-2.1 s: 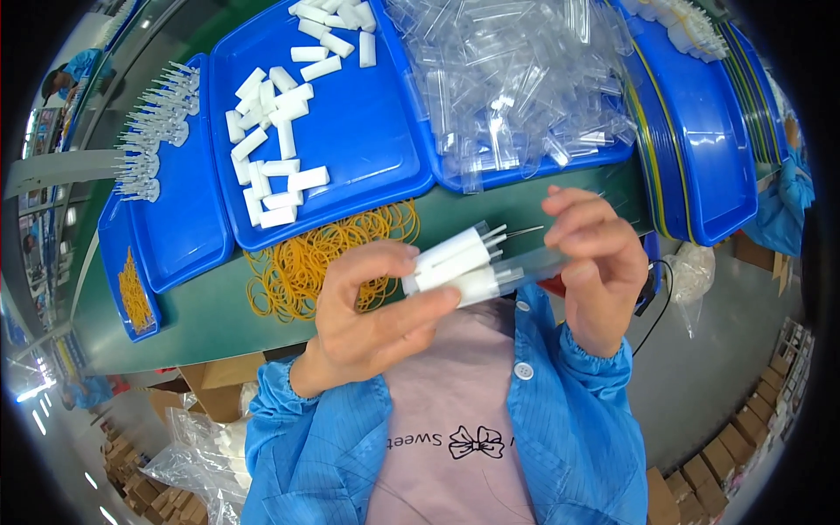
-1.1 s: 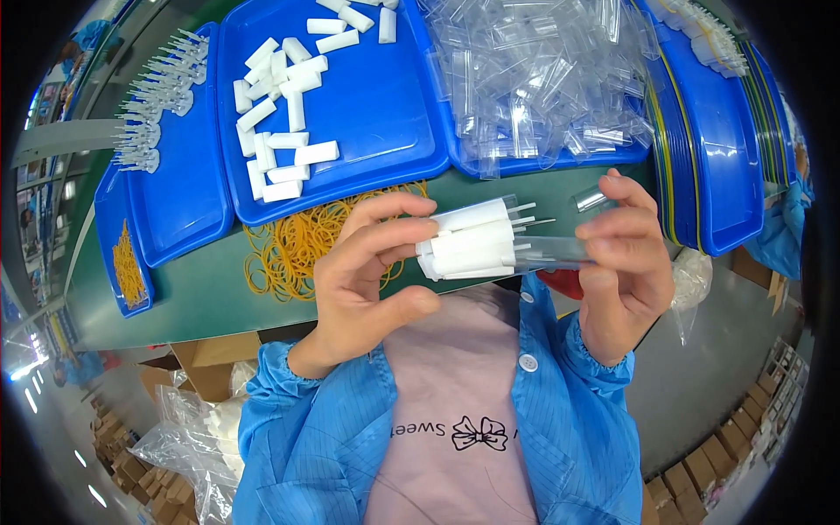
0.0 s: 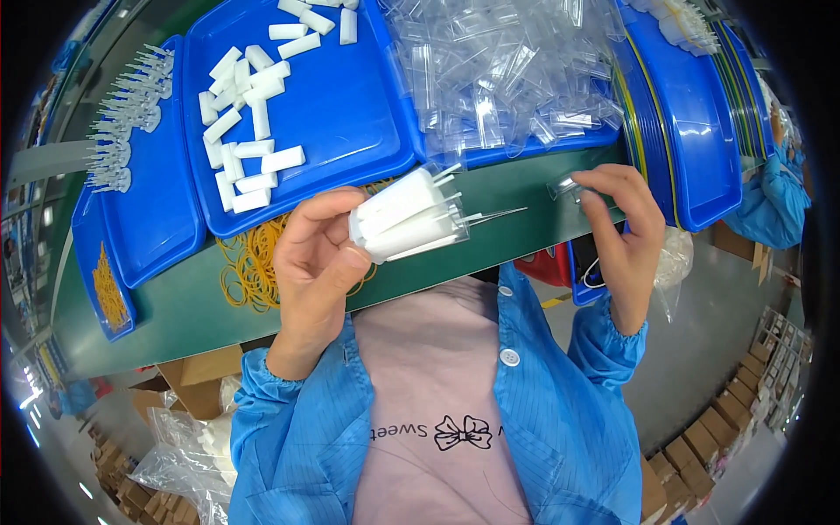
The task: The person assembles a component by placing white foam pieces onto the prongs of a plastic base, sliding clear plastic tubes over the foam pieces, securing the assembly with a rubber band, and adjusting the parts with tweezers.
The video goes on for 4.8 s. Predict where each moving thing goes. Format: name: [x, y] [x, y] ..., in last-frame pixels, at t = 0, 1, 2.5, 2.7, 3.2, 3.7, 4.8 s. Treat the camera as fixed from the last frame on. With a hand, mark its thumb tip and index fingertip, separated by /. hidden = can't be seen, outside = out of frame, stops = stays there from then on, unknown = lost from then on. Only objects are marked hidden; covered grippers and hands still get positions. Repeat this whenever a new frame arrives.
pronged plastic base with white foam pieces: [404, 217] [444, 253] [443, 309] [439, 323] [431, 325] [430, 316] [250, 262]
clear plastic tube: [567, 188] [538, 225] [452, 270] [437, 297] [431, 312] [425, 296] hidden
left hand: [364, 253]/[351, 192] [412, 304]/[397, 229] [447, 365]/[464, 266] [453, 377]/[469, 280] [421, 296]/[475, 287] [421, 278]/[469, 271] [231, 255]/[274, 196]
right hand: [588, 201]/[583, 178] [561, 243]/[594, 152] [473, 299]/[461, 205] [434, 384]/[422, 233] [431, 350]/[397, 255] [433, 343]/[397, 245] [405, 250]/[403, 238]

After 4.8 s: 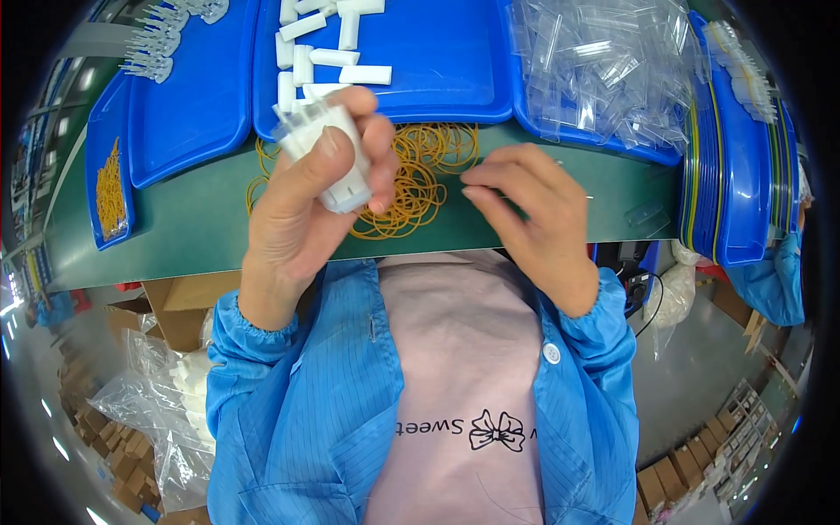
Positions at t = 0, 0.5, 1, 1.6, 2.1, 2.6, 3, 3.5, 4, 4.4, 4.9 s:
pronged plastic base with white foam pieces: [324, 155] [354, 173] [456, 215] [402, 171] [480, 220] [426, 198] [437, 189] [477, 215] [483, 221] stops
yellow rubber band: hidden [463, 156] [520, 176] [475, 276] [521, 238] [426, 207] [438, 193] [464, 232] [471, 227] [476, 227] [478, 229]
metal tweezers: [528, 197] [528, 197] [528, 197] [528, 197] [528, 197] [528, 197] [591, 194] [649, 202] [629, 190] [639, 202] [629, 222]
left hand: [311, 135]/[372, 94] [416, 213]/[396, 113] [480, 238]/[471, 187] [435, 274]/[469, 154] [492, 310]/[484, 111] [352, 91]/[500, 119] [423, 168]/[484, 157] [523, 283]/[514, 174] [517, 265]/[521, 177] [512, 257]/[521, 175] [509, 257]/[520, 177]
right hand: [475, 203]/[478, 189] [480, 163]/[486, 156] [569, 175]/[549, 176] [501, 334]/[512, 309] [488, 272]/[497, 164] [544, 209]/[553, 183] [579, 198]/[585, 187] [654, 197]/[636, 181] [609, 191]/[588, 174] [642, 198]/[625, 184] [587, 210]/[575, 201]

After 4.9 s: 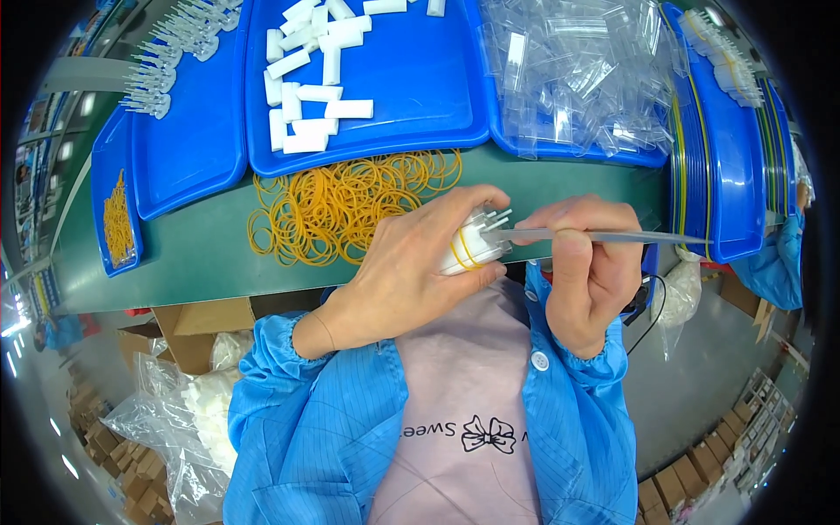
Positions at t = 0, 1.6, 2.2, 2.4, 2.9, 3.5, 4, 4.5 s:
pronged plastic base with white foam pieces: [471, 244] [449, 329] [460, 305] [461, 300] [451, 286] [461, 283] [457, 273] [456, 259]
yellow rubber band: [462, 251] hidden [424, 303] [426, 299] [417, 286] [463, 289] [458, 275] [457, 261]
metal tweezers: [600, 236] [667, 329] [669, 303] [666, 302] [647, 384] [624, 265] [573, 196] [611, 188]
left hand: [494, 275]/[499, 198] [486, 298]/[482, 286] [488, 301]/[474, 257] [490, 294]/[473, 255] [491, 290]/[470, 231] [430, 251]/[507, 229] [431, 228]/[505, 225] [430, 211]/[491, 215]
right hand: [560, 226]/[549, 218] [612, 349]/[620, 330] [568, 327]/[599, 302] [584, 324]/[593, 305] [535, 357]/[581, 348] [618, 215]/[587, 201] [560, 168]/[537, 176] [546, 191]/[531, 184]

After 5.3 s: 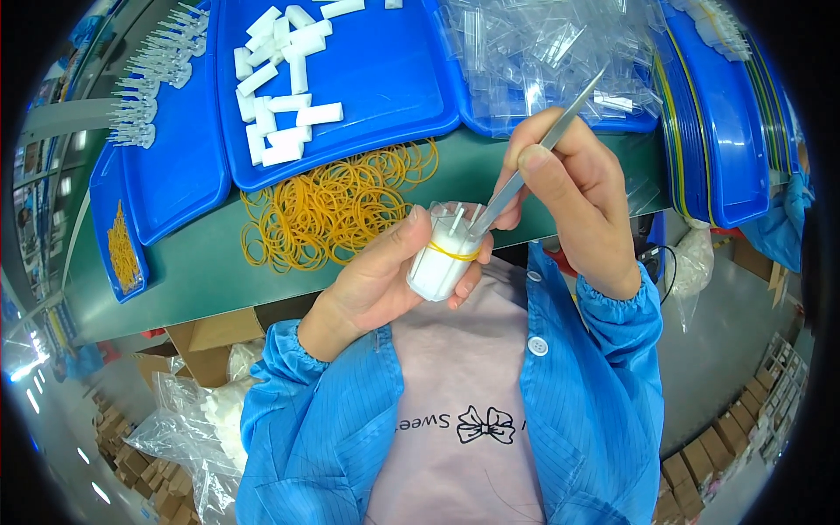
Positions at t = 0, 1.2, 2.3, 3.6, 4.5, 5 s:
pronged plastic base with white foam pieces: [445, 255] [456, 281] [457, 263] [458, 279] [455, 276] [456, 289]
yellow rubber band: [448, 253] [422, 273] [460, 267] [455, 282] [453, 280] [450, 297]
metal tweezers: [541, 151] [642, 273] [554, 170] [532, 181] [563, 189] [577, 210]
left hand: [404, 193]/[494, 219] [446, 373]/[484, 241] [421, 215]/[490, 224] [428, 196]/[515, 255] [422, 194]/[513, 260] [428, 204]/[513, 277]
right hand: [529, 156]/[512, 158] [589, 272]/[590, 252] [535, 181]/[522, 183] [525, 191]/[505, 194] [549, 200]/[528, 195] [565, 219]/[544, 207]

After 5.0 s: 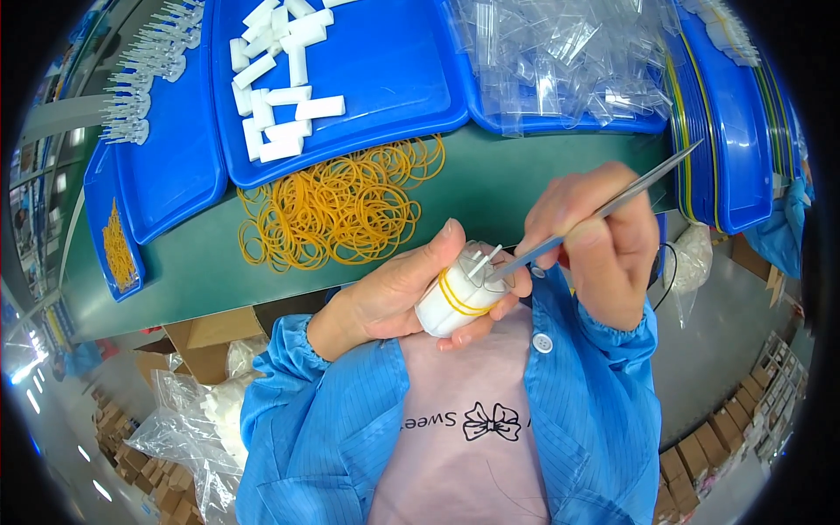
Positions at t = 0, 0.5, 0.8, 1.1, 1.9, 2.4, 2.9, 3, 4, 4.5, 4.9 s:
pronged plastic base with white foam pieces: [463, 291] [463, 302] [463, 312] [465, 318] [478, 289] [470, 317] [431, 260] [430, 250] [463, 219] [471, 221] [473, 224]
yellow rubber band: [458, 299] [454, 308] [456, 316] [458, 322] [462, 301] [462, 322] [433, 246] [432, 234] [465, 199] [471, 202] [476, 206]
metal tweezers: [593, 215] [597, 250] [596, 275] [604, 323] [616, 310] [639, 281] [581, 190] [564, 179] hidden hidden hidden
left hand: [436, 203]/[522, 278] [451, 213]/[527, 304] [466, 222]/[524, 326] [474, 245]/[522, 313] [489, 267]/[535, 288] [474, 244]/[533, 331] [386, 174]/[495, 216] [380, 171]/[489, 201] [449, 217]/[486, 171] [446, 229]/[498, 180] [437, 211]/[503, 180]
right hand: [581, 225]/[559, 211] [554, 280]/[535, 269] [560, 304]/[540, 282] [527, 327]/[544, 316] [548, 307]/[569, 303] [636, 316]/[634, 285] [577, 197]/[567, 173] [572, 190]/[565, 168] [463, 272]/[475, 164] [463, 277]/[482, 167] [468, 272]/[480, 168]

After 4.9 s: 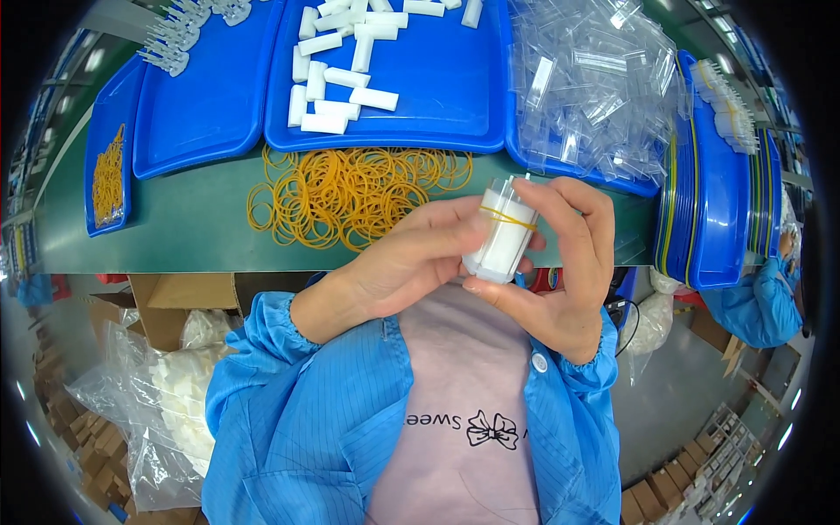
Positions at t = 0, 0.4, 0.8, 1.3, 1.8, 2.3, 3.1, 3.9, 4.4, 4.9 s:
pronged plastic base with white foam pieces: [500, 232] [500, 222] [497, 228] [499, 227] [509, 250] [515, 254] [501, 225] [473, 238] [474, 256] [481, 258]
yellow rubber band: [507, 218] [506, 212] [504, 217] [506, 220] [501, 253] [497, 255] [502, 227] [466, 253] [458, 266] [472, 262]
metal tweezers: hidden hidden hidden hidden [548, 199] [548, 199] hidden [562, 213] [592, 223] [582, 235]
left hand: [487, 210]/[525, 205] [486, 204]/[522, 195] [483, 203]/[518, 198] [471, 191]/[519, 205] [485, 240]/[530, 217] [486, 242]/[526, 213] [512, 254]/[525, 213] [495, 291]/[511, 223] [504, 316]/[505, 232] [508, 302]/[507, 235]
right hand: [479, 276]/[523, 186] [481, 262]/[523, 183] [471, 265]/[518, 180] [473, 273]/[532, 177] [537, 274]/[499, 175] [492, 317]/[495, 195] [482, 259]/[531, 180] [563, 213]/[570, 203] [570, 216]/[572, 206] [575, 235]/[558, 226]

